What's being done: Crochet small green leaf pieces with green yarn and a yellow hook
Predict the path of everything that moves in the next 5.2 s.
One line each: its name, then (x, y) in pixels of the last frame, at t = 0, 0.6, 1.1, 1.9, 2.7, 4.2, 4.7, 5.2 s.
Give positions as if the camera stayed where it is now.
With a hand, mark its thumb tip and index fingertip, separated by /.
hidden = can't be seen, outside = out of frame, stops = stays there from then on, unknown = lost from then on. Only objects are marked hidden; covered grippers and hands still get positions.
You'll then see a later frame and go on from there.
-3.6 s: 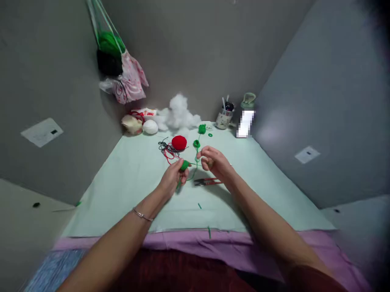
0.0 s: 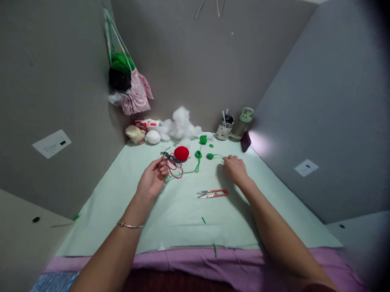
yellow crochet hook: (226, 172) (233, 177) (232, 172) (235, 161) (220, 170) (213, 173) (210, 177) (209, 177)
small green yarn ball: (198, 154) (205, 162) (215, 162) (219, 161) stops
green working yarn with stitches: (167, 178) (160, 163) (140, 148) (181, 174) (195, 173) (194, 176) (195, 180) (195, 181)
left hand: (165, 160)/(164, 159) (155, 153)/(157, 155) (142, 145)/(145, 155) (177, 162)/(182, 165) (197, 176)/(199, 178) (194, 177)/(190, 176) (198, 179)/(194, 181) (199, 179)/(194, 182)
right hand: (218, 165)/(216, 160) (222, 159)/(222, 162) (232, 157)/(232, 158) (230, 160)/(229, 159) (206, 166)/(204, 164) (197, 175)/(201, 175) (195, 179)/(198, 179) (195, 178)/(198, 179)

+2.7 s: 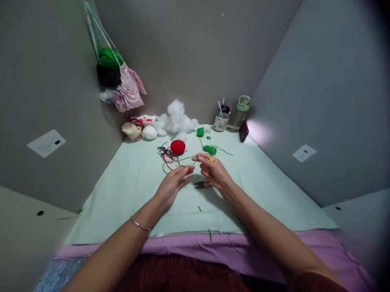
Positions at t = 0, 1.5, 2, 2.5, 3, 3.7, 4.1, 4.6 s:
yellow crochet hook: (211, 160) (205, 163) (200, 166) (200, 167) (198, 169) (200, 166) stops
left hand: (189, 166)/(192, 169) (188, 168)/(184, 167) (191, 170)/(188, 172) (192, 170)/(187, 173) (193, 178)/(188, 168) (193, 172)/(189, 174) (192, 171)/(190, 173) (195, 175)/(191, 176)
right hand: (198, 156)/(197, 156) (190, 166)/(194, 166) (187, 170)/(192, 170) (187, 169)/(191, 170) (186, 173)/(190, 175) (188, 168)/(192, 170) stops

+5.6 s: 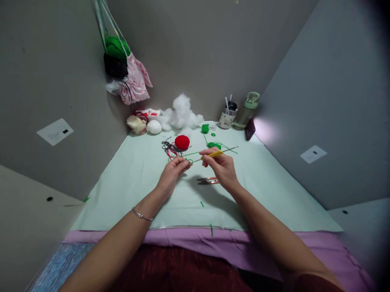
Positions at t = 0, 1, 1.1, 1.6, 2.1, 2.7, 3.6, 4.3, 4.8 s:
yellow crochet hook: (215, 154) (208, 165) (209, 164) (213, 163) (209, 165) (223, 162) (220, 156) (207, 180) (211, 167)
green working yarn with stitches: (190, 161) (198, 170) (198, 171) (199, 169) (198, 166) (191, 164) (189, 164) (190, 163) (192, 162)
left hand: (191, 160)/(186, 163) (199, 169)/(197, 171) (199, 169)/(198, 171) (201, 170)/(197, 173) (201, 169)/(196, 172) (194, 163)/(190, 166) (191, 160)/(188, 163) (191, 161)/(188, 165) (194, 163)/(192, 165)
right hand: (202, 155)/(200, 155) (197, 165)/(195, 165) (198, 166)/(197, 165) (202, 163)/(201, 163) (200, 159)/(197, 156) (203, 156)/(205, 161) (204, 155)/(205, 157) (196, 169)/(192, 171) (197, 165)/(193, 164)

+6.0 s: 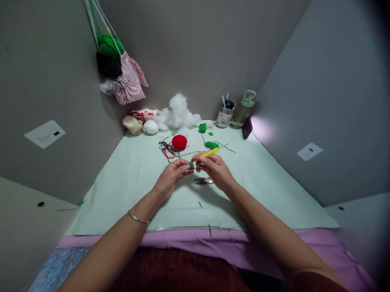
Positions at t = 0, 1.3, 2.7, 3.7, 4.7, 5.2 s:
smartphone: (247, 127) (247, 127) (247, 127) (247, 127) (246, 126) (242, 137)
yellow crochet hook: (211, 152) (207, 156) (229, 163) (217, 165) (205, 169) (204, 169)
green working yarn with stitches: (191, 164) (193, 176) (198, 168) (193, 169) (184, 168) (184, 169)
left hand: (193, 165)/(190, 167) (177, 151)/(177, 157) (181, 157)/(186, 156) (195, 165)/(193, 166) (184, 161)/(183, 166) (184, 162)/(183, 168)
right hand: (199, 157)/(195, 160) (198, 165)/(192, 170) (210, 162)/(201, 165) (200, 168)/(194, 168) (249, 131)/(253, 134) (245, 146)/(251, 146)

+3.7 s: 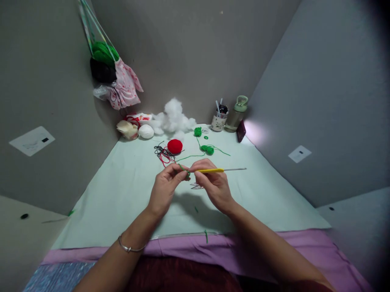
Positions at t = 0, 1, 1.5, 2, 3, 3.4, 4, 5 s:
smartphone: (241, 131) (240, 131) (237, 141) (238, 143) (240, 125) (237, 124) (236, 127) (236, 127)
yellow crochet hook: (211, 170) (199, 174) (199, 174) (199, 176) (202, 178) (199, 174) (208, 184) (212, 196)
green working yarn with stitches: (188, 174) (179, 173) (178, 174) (179, 176) (182, 177) (178, 172) (182, 181) (187, 188)
left hand: (189, 170)/(187, 171) (179, 167)/(178, 171) (178, 167)/(178, 173) (178, 169)/(179, 174) (181, 172)/(181, 177) (179, 165)/(177, 171) (184, 174)/(182, 177) (193, 194)/(191, 182)
right hand: (194, 174)/(188, 173) (243, 135)/(247, 137) (239, 149)/(245, 150) (229, 141)/(244, 135) (232, 127)/(251, 121) (236, 133)/(240, 131) (192, 184)/(183, 177) (192, 190)/(192, 188)

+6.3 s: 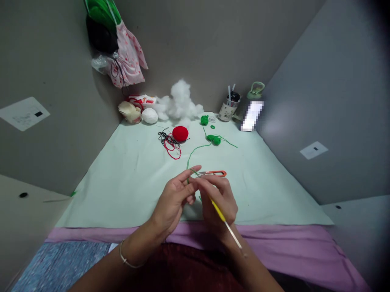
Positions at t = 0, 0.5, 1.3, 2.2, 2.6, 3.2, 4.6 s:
yellow crochet hook: (219, 212) (227, 187) (231, 199) (237, 192) (244, 193) (227, 203) (232, 193)
green working yarn with stitches: (196, 177) (197, 184) (197, 182) (196, 186) (196, 182) (199, 185) (200, 187)
right hand: (202, 187)/(197, 179) (208, 181)/(203, 182) (210, 186)/(203, 181) (214, 189)/(205, 188) (218, 186)/(210, 185) (208, 189)/(201, 183) (208, 188)/(200, 184)

